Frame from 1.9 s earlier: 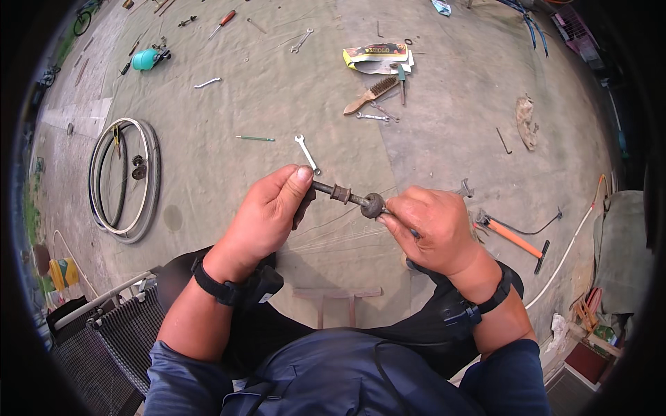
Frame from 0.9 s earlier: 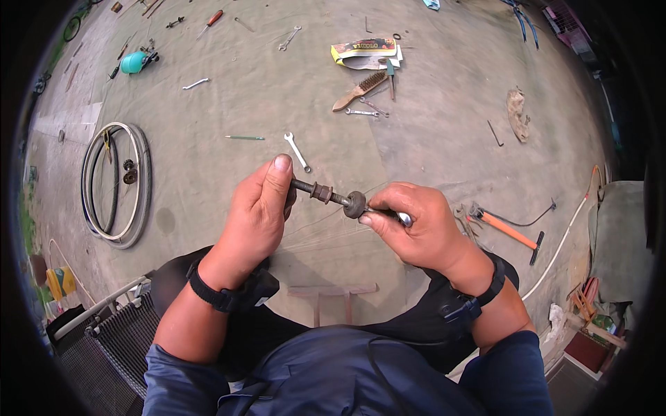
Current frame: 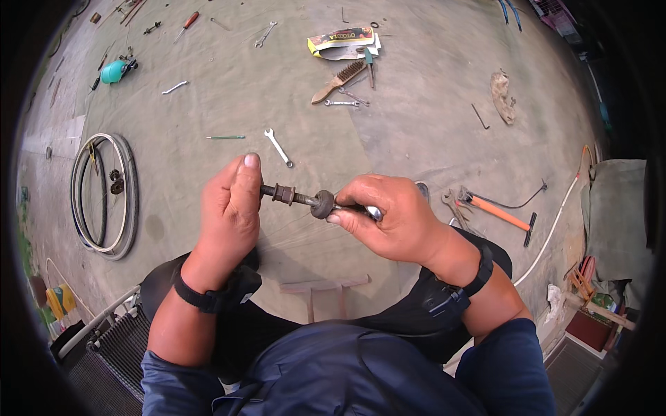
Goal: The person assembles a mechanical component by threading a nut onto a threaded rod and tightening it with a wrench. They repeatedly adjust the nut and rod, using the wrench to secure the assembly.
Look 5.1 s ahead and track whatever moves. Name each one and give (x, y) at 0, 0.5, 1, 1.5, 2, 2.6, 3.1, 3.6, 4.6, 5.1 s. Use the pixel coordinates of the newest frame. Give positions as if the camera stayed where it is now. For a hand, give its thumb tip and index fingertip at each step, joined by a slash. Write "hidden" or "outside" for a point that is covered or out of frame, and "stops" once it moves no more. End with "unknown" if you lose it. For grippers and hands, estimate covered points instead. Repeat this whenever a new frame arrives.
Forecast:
threaded axle rod with nuts and cone: (299, 198) (296, 193) (296, 203) (301, 199) (304, 205) (322, 184) (318, 184) (374, 134) (395, 130) (400, 114)
shiny silver combination wrench: (279, 148) (279, 148) (279, 148) (279, 148) (279, 148) (279, 148) (279, 148) (279, 148) (279, 157) (327, 97)
large chrome combination wrench: (375, 213) (426, 175) (371, 205) (372, 221) (379, 205) (383, 192) (379, 192) (439, 161) (444, 134) (453, 138)
left hand: (252, 157)/(251, 193) (248, 152)/(257, 190) (241, 160)/(247, 197) (251, 156)/(256, 195) (224, 155)/(258, 194) (215, 147)/(260, 176) (246, 156)/(275, 156) (249, 111)/(246, 118) (280, 163)/(273, 164) (322, 101)/(327, 114)
right hand: (336, 220)/(346, 211) (338, 210)/(344, 206) (333, 222)/(342, 216) (339, 218)/(345, 207) (340, 226)/(346, 215) (348, 205)/(352, 201) (353, 198)/(351, 200) (398, 162)/(405, 164) (413, 143)/(423, 134) (423, 135)/(433, 136)

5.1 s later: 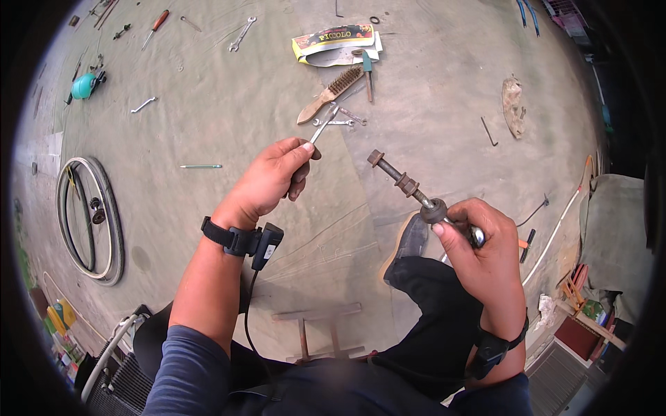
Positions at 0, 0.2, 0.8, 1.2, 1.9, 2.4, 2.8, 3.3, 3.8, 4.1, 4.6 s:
threaded axle rod with nuts and cone: (414, 191) (430, 196) (384, 258) (368, 250) (358, 266) (360, 263) (364, 255) (366, 253) (331, 298) (329, 302) (331, 316)
shiny silver combination wrench: (315, 136) (318, 161) (286, 270) (279, 264) (264, 279) (266, 280) (269, 279) (256, 269) (256, 265) (248, 266) (239, 275)
large chrome combination wrench: (477, 237) (485, 247) (444, 299) (506, 282) (500, 282) (500, 278) (496, 274) (499, 274) (476, 288) (409, 325) (419, 321)
left hand: (309, 148)/(316, 163) (308, 175)/(320, 197) (281, 299)/(300, 304) (269, 290)/(292, 293) (253, 307)/(271, 265) (257, 298)/(282, 271) (262, 299)/(284, 272) (266, 282)/(275, 279) (270, 274)/(278, 285) (265, 280)/(274, 287) (259, 302)/(272, 301)
right hand: (440, 228)/(452, 229) (451, 239)/(462, 235) (416, 286)/(436, 292) (412, 275)/(424, 285) (407, 286)/(414, 296) (410, 283)/(417, 293) (403, 272)/(419, 282) (407, 274)/(417, 277) (382, 309)/(391, 313) (372, 317)/(385, 315) (371, 325)/(381, 316)

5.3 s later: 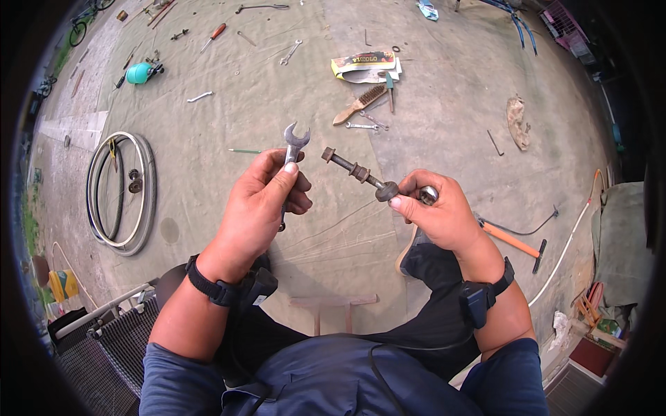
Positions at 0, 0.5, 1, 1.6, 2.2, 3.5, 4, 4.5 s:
threaded axle rod with nuts and cone: (367, 178) (369, 176) (367, 178) (366, 179) (358, 186) (347, 189) (357, 183) (361, 178)
shiny silver combination wrench: (288, 168) (292, 172) (298, 171) (310, 178) (308, 182) (295, 178) (284, 172) (295, 200)
large chrome combination wrench: (428, 196) (429, 195) (426, 197) (423, 201) (410, 211) (408, 233) (418, 226) (417, 198)
left hand: (291, 164)/(302, 162) (298, 168)/(303, 168) (306, 172)/(311, 169) (314, 192)/(319, 160) (313, 193)/(316, 165) (305, 184)/(305, 149) (298, 173)/(303, 150) (293, 166)/(304, 160)
right hand: (391, 204)/(398, 201) (392, 203)/(398, 200) (391, 203)/(398, 200) (389, 204)/(399, 196) (382, 210)/(393, 206) (375, 209)/(376, 217) (383, 205)/(386, 210) (383, 203)/(392, 204)

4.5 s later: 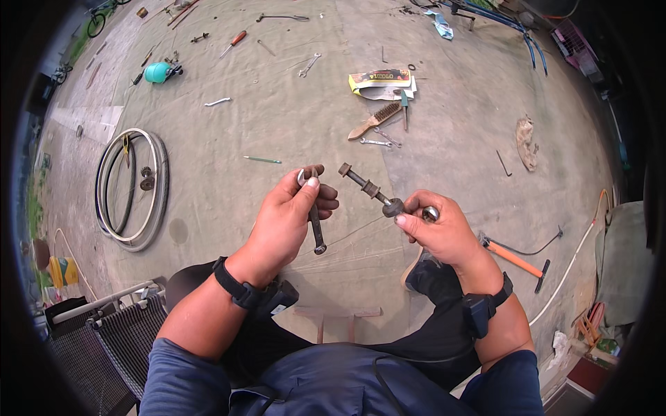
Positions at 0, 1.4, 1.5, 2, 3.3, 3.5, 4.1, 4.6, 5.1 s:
threaded axle rod with nuts and cone: (377, 193) (363, 214) (363, 214) (401, 163) (411, 165) (410, 164) stops
shiny silver combination wrench: (313, 211) (302, 216) (302, 217) (283, 173) hidden hidden hidden (288, 157) (273, 173)
dull double open-ended wrench: (310, 64) (310, 64) (310, 64) (310, 64) (310, 64) (310, 64) (310, 64) (310, 64) (308, 152)
large chrome combination wrench: (429, 215) (425, 230) (425, 230) (450, 194) (436, 170) stops
left hand: (314, 178)/(323, 173) (323, 189)/(323, 190) (324, 189)/(323, 190) (293, 152)/(294, 157) (288, 78)/(289, 78) (288, 80)/(289, 81) (286, 78)/(289, 77) (276, 154)/(287, 157) (308, 154)/(295, 159)
right hand: (397, 219)/(404, 219) (389, 238)/(397, 231) (389, 238)/(397, 231) (415, 193)/(424, 191) (423, 174)/(429, 174) (421, 174)/(427, 174) stops

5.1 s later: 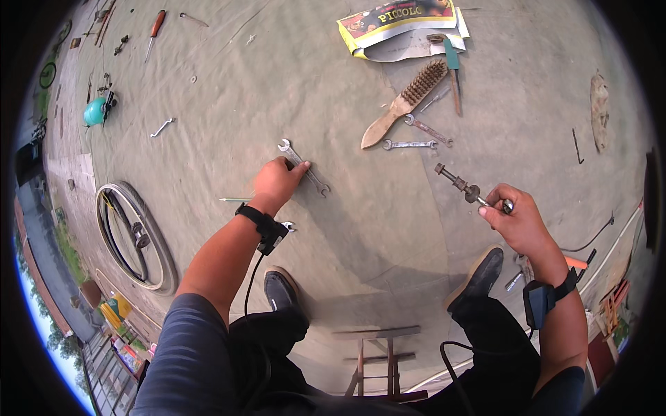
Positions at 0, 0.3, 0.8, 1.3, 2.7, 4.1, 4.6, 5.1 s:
threaded axle rod with nuts and cone: (464, 187) (458, 187) (484, 239) outside outside (364, 414) (381, 387) (392, 402)
dull double open-ended wrench: (304, 167) (308, 167) (303, 152) (301, 317) (326, 345) (309, 328) (300, 318) (256, 282)
large chrome combination wrench: (507, 207) (507, 208) (539, 293) outside outside outside (438, 389) (448, 408)
left hand: (305, 167)/(289, 175) (315, 167)/(302, 172) (284, 199)/(303, 175) outside outside/(325, 405) (271, 393)/(265, 405) (266, 397)/(259, 409) (238, 398)/(227, 400)
right hand: (483, 211)/(491, 212) (480, 213)/(487, 214) (503, 279)/(512, 269) outside outside (400, 415)/outside (414, 395)/(416, 386) outside/(409, 391)

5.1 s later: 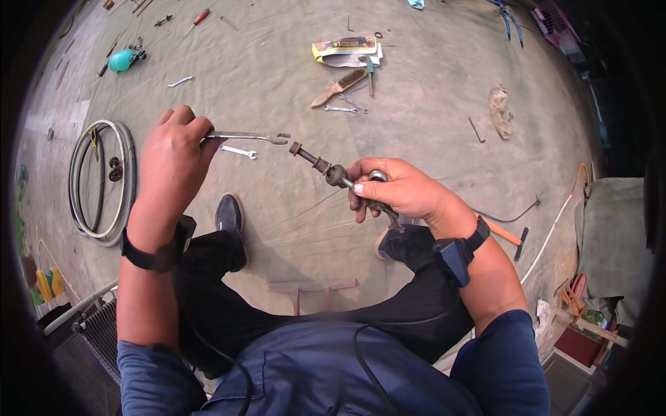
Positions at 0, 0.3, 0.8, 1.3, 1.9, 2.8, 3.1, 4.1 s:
threaded axle rod with nuts and cone: (328, 171) (339, 141) (338, 141) (347, 147) (348, 151) (351, 172) (352, 161) (334, 184)
dull double open-ended wrench: (237, 135) (173, 109) (220, 125) (276, 183) (293, 191) (291, 174) (284, 158) (280, 166)
large chrome combination wrench: (382, 198) (381, 201) (381, 202) (382, 172) (445, 164) (390, 189) (390, 186) (376, 198)
left hand: (213, 140)/(205, 135) (192, 118)/(201, 111) (220, 132)/(236, 124) (283, 179)/(291, 184) (296, 180)/(312, 190) (298, 185)/(296, 181) (285, 167)/(291, 173) (297, 158)/(302, 172)
right hand: (354, 186)/(341, 181) (362, 175)/(344, 156) (361, 177)/(339, 145) (346, 173)/(340, 152) (351, 167)/(350, 139) (347, 194)/(346, 170) (349, 199)/(351, 156) (344, 209)/(342, 170)

